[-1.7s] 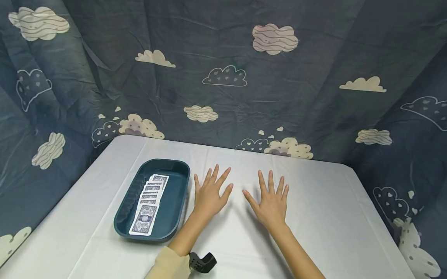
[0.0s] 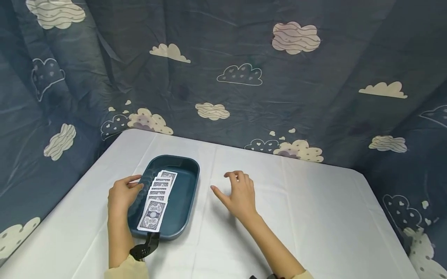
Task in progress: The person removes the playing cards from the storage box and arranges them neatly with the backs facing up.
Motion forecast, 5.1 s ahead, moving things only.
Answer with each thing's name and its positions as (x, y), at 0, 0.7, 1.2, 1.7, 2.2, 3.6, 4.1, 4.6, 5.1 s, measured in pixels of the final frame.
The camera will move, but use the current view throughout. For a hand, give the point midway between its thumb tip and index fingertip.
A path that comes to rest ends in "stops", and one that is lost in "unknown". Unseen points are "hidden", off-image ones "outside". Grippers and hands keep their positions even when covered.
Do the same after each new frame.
blue-backed playing card: (152, 215) (150, 214) (148, 215) (162, 191) (221, 193) stops
right hand: (224, 182) (163, 211) (162, 210) (177, 190) (230, 191) (164, 212) stops

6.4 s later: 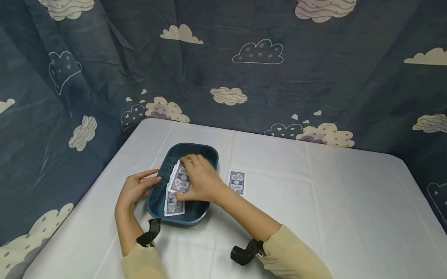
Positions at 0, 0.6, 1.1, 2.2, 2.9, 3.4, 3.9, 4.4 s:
blue-backed playing card: (180, 179) (258, 184) stops
blue-backed playing card: (175, 203) (175, 203) (175, 203) (174, 201) (173, 203) (177, 194) (252, 170) (279, 189)
right hand: (187, 176) (261, 182) (260, 185) (181, 200) (182, 202) (183, 191) (258, 170) (284, 190)

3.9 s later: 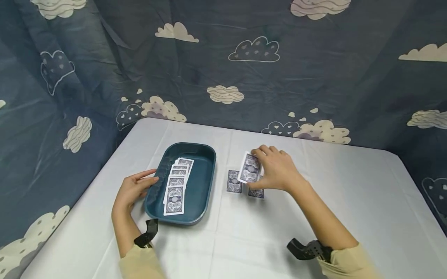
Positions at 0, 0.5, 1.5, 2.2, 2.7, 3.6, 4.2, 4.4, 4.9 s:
blue-backed playing card: (250, 168) (277, 187) stops
blue-backed playing card: (175, 200) (175, 200) (175, 200) (173, 204) (171, 203) (212, 167) (302, 189) stops
right hand: (255, 169) (282, 187) (197, 181) (183, 201) (180, 202) (219, 167) (306, 189) (305, 191) (294, 183)

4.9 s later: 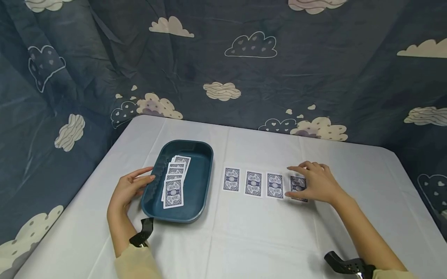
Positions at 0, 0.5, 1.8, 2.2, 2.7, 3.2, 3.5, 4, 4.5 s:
blue-backed playing card: (173, 193) (173, 193) (170, 202) (170, 203) (166, 192) (231, 172) (300, 176) (321, 193) (316, 195)
right hand: (291, 181) (221, 176) (181, 200) (180, 201) (174, 189) (238, 170) (304, 176) (324, 192) (313, 178)

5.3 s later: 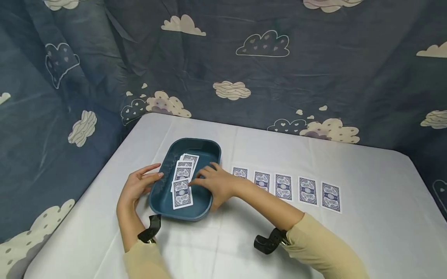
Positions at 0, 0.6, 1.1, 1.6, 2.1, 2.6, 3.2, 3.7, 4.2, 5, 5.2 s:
blue-backed playing card: (182, 194) (181, 193) (181, 197) (180, 201) (189, 181) (278, 176) (362, 203) (355, 203) stops
right hand: (206, 197) (191, 193) (188, 196) (188, 200) (194, 179) (282, 176) (361, 204) (344, 186) (254, 157) (182, 182) (186, 181)

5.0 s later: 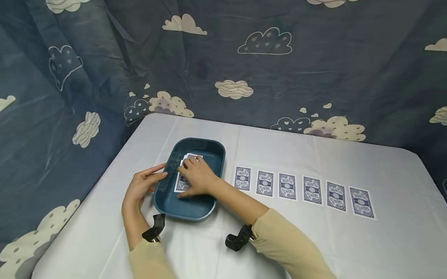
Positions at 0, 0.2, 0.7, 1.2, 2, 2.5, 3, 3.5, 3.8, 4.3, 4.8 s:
blue-backed playing card: (183, 181) (184, 180) (185, 186) (185, 187) (185, 198) (186, 201) (184, 185) (249, 200) (242, 211) stops
right hand: (185, 182) (189, 181) (191, 186) (191, 187) (190, 197) (190, 199) (188, 184) (250, 197) (244, 209) (235, 190) (192, 174)

